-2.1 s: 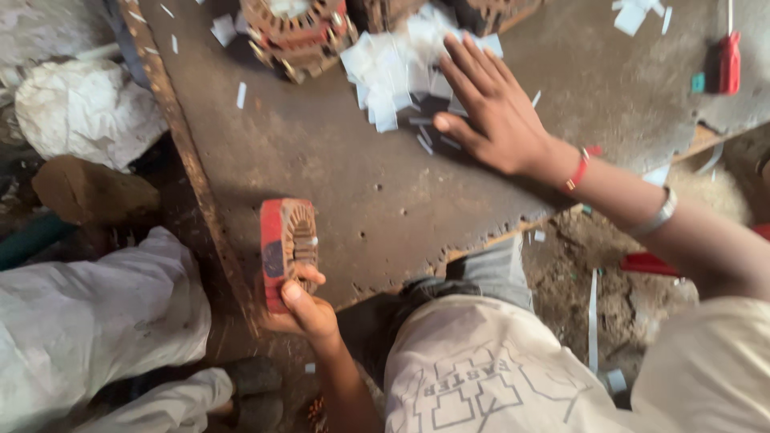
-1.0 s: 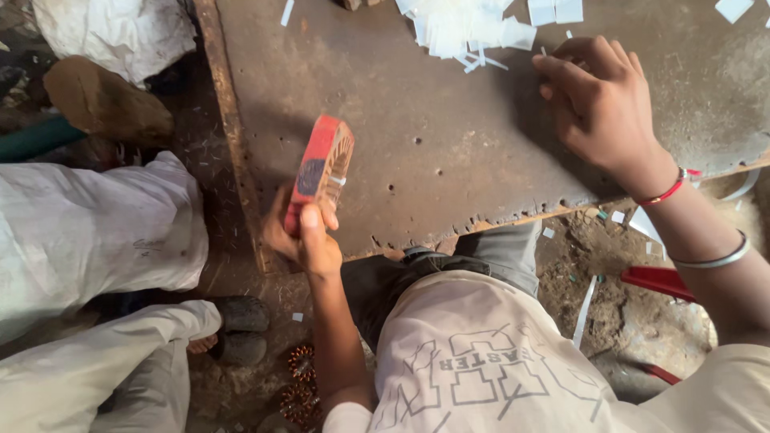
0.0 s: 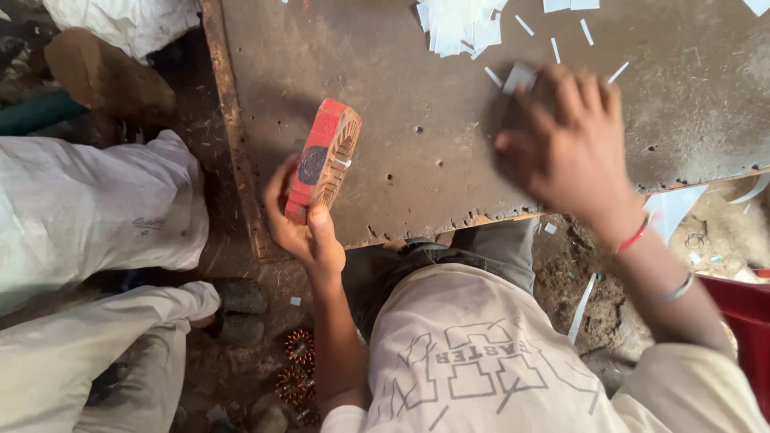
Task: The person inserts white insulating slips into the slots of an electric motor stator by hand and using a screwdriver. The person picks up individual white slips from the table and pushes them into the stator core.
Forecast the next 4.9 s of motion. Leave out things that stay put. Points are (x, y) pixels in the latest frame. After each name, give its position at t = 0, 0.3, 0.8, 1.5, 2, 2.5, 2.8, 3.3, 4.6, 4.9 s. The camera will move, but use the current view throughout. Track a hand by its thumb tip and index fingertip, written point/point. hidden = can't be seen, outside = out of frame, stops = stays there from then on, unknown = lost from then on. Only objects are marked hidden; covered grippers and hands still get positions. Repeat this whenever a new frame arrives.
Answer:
red stator core: (322, 160) (319, 152) (319, 152) (319, 152) (316, 155) (326, 148) (326, 149) (366, 169) (360, 187) (365, 182)
white insulating slip: (519, 79) (470, 204) (413, 218) (384, 219) (340, 177) (342, 164) (343, 169) (374, 194) hidden hidden
left hand: (315, 206)/(291, 168) (297, 251)/(279, 241) (406, 231)/(399, 215) (387, 236)/(378, 227) (335, 207)/(283, 162) (330, 194)/(305, 156) (332, 192)/(307, 156) (356, 214)/(339, 183) (378, 199)/(321, 184) (382, 196)/(324, 182)
right hand: (505, 147)/(523, 103) (483, 219)/(480, 211) (428, 222)/(432, 216) (402, 225)/(398, 205) (364, 171)/(353, 173) (361, 166)/(356, 162) (351, 175)/(359, 166) (390, 195)/(401, 183) (486, 158)/(475, 141) (581, 38)/(574, 39)

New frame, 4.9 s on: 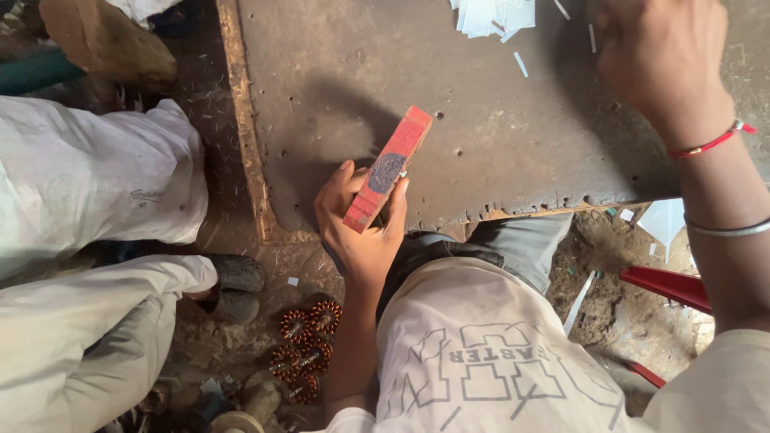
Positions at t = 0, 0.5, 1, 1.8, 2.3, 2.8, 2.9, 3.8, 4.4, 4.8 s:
white insulating slip: hidden (522, 182) (473, 212) (452, 238) (424, 161) (423, 164) (420, 172) hidden hidden hidden
white insulating slip: hidden hidden hidden hidden hidden hidden hidden hidden (483, 237) (475, 253)
left hand: (402, 185)/(346, 166) (363, 256)/(337, 247) (455, 225)/(451, 213) (456, 242)/(438, 234) (302, 183)/(297, 176) (374, 147)/(382, 139) (377, 147)/(389, 140) (379, 148)/(380, 137) (441, 263)/(439, 254) (462, 255)/(463, 244)
right hand: (623, 37)/(615, 37) (530, 203)/(526, 187) (477, 218)/(480, 202) (476, 247)/(462, 234) (447, 166)/(436, 162) (437, 181)/(425, 171) (429, 179)/(434, 168) (655, 47)/(645, 40) (493, 241)/(497, 233) (495, 248)/(490, 241)

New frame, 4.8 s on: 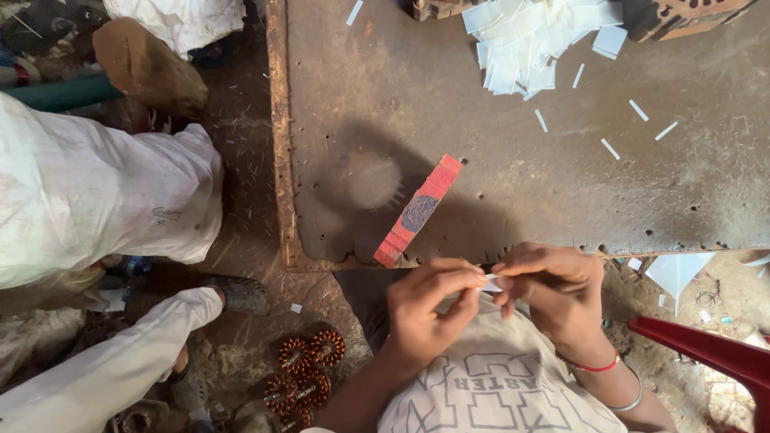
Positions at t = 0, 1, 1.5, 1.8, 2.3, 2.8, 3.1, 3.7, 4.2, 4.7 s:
white insulating slip: (490, 283) (441, 191) hidden hidden hidden (443, 195) (443, 195) (441, 193) (436, 191) hidden
left hand: (477, 283)/(480, 272) (384, 160)/(387, 149) (415, 170)/(420, 161) (413, 170)/(419, 161) (413, 171)/(418, 161) (408, 168)/(417, 158) (406, 164)/(418, 157) (405, 162)/(417, 153) (412, 171)/(420, 161) (415, 171)/(422, 163)
right hand: (508, 280)/(504, 272) (467, 199)/(454, 192) (470, 197)/(461, 189) (469, 212)/(452, 196) (456, 201)/(446, 188) (454, 190)/(460, 182) (457, 188)/(463, 183) (446, 191)/(470, 184) (449, 182)/(473, 183) (451, 200)/(458, 199)

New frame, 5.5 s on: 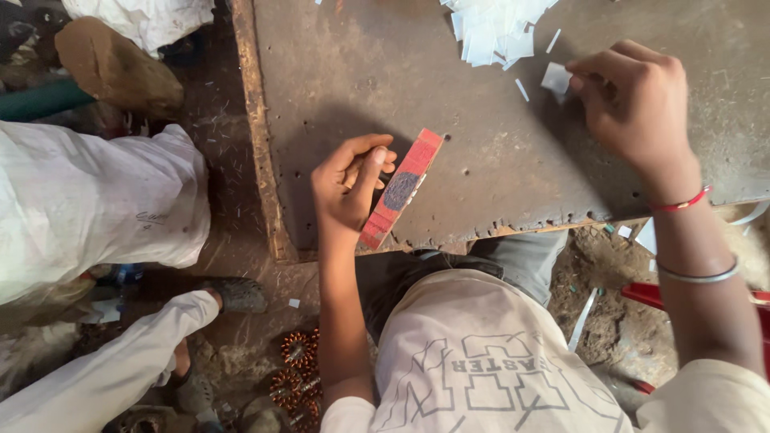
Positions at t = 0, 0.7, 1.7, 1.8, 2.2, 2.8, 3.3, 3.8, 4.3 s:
red stator core: (402, 189) (399, 195) (399, 195) (399, 195) (410, 173) stops
white insulating slip: (556, 78) (451, 275) (451, 238) (454, 213) (425, 199) (418, 196) (417, 195) (420, 200) hidden
left hand: (379, 150)/(384, 137) (416, 302)/(407, 294) (397, 270)/(384, 255) (373, 242)/(357, 217) (399, 197)/(395, 185) (380, 205)/(386, 158) (376, 208)/(387, 160) (374, 217)/(391, 162) (379, 217)/(398, 165)
right hand: (588, 76)/(584, 73) (477, 268)/(478, 259) (462, 243)/(471, 226) (466, 219)/(472, 204) (447, 199)/(446, 192) (438, 195)/(438, 195) (442, 196)/(435, 195) (437, 185)/(452, 179) (426, 188)/(448, 182)

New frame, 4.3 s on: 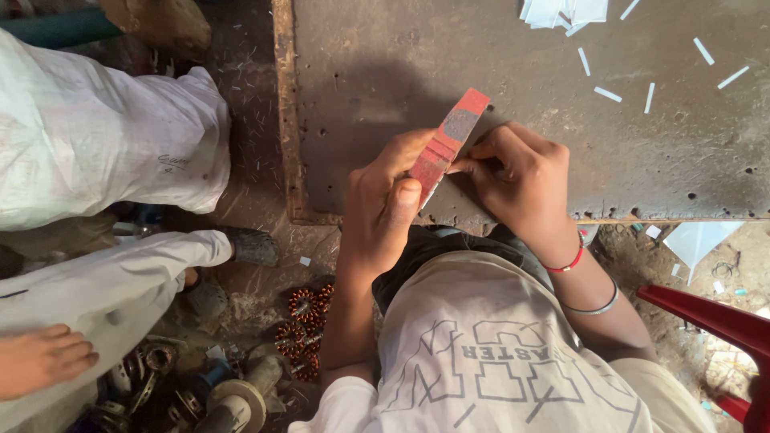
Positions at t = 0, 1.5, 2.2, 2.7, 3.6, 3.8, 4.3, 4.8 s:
red stator core: (448, 144) (437, 135) (417, 149) (417, 149) (419, 144) stops
white insulating slip: hidden (644, 41) (493, 249) (493, 249) (424, 173) (427, 171) (422, 173) (443, 174)
left hand: (413, 184)/(434, 133) (412, 133)/(404, 122) (479, 259)/(476, 240) (482, 258)/(480, 232) (373, 215)/(372, 160) (383, 213)/(402, 152) (377, 209)/(398, 154) (379, 208)/(400, 155)
right hand: (457, 163)/(482, 159) (642, 70)/(649, 80) (511, 248)/(517, 244) (508, 243)/(503, 236) (440, 175)/(437, 170) (441, 172)/(435, 161) (436, 182)/(434, 174) (447, 186)/(454, 168)

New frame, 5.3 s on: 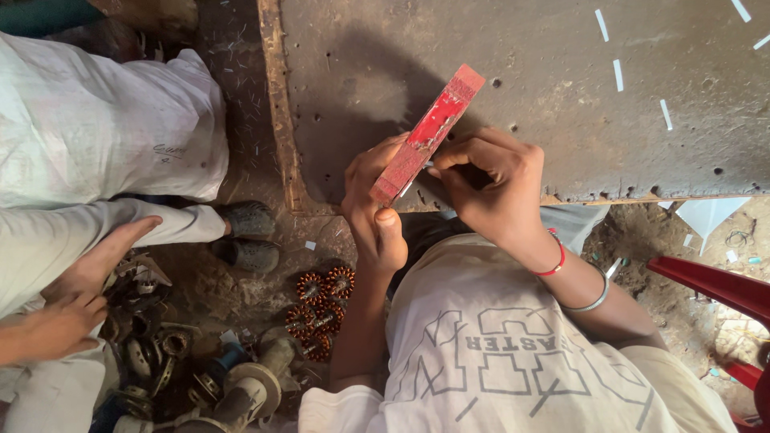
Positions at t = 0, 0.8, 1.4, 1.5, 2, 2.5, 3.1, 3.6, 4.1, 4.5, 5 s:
white insulating slip: hidden hidden hidden hidden (596, 67) (534, 182) (500, 225) (480, 221) (431, 156) (429, 158) hidden
left hand: (384, 212)/(406, 152) (392, 211)/(401, 145) (431, 165)/(380, 140) (430, 164)/(376, 144) (425, 183)/(355, 159) (403, 241)/(377, 239) (486, 225)/(490, 213) (469, 238)/(466, 227) (364, 233)/(369, 138) (395, 219)/(393, 135) (409, 216)/(396, 134)
right hand: (438, 167)/(441, 162) (426, 178)/(448, 166) (470, 161)/(483, 153) (554, 114)/(556, 104) (591, 116)/(604, 69) (536, 214)/(551, 193) (517, 224)/(515, 212) (487, 238)/(494, 218) (445, 163)/(448, 157) (447, 168)/(440, 160) (434, 150)/(469, 148)

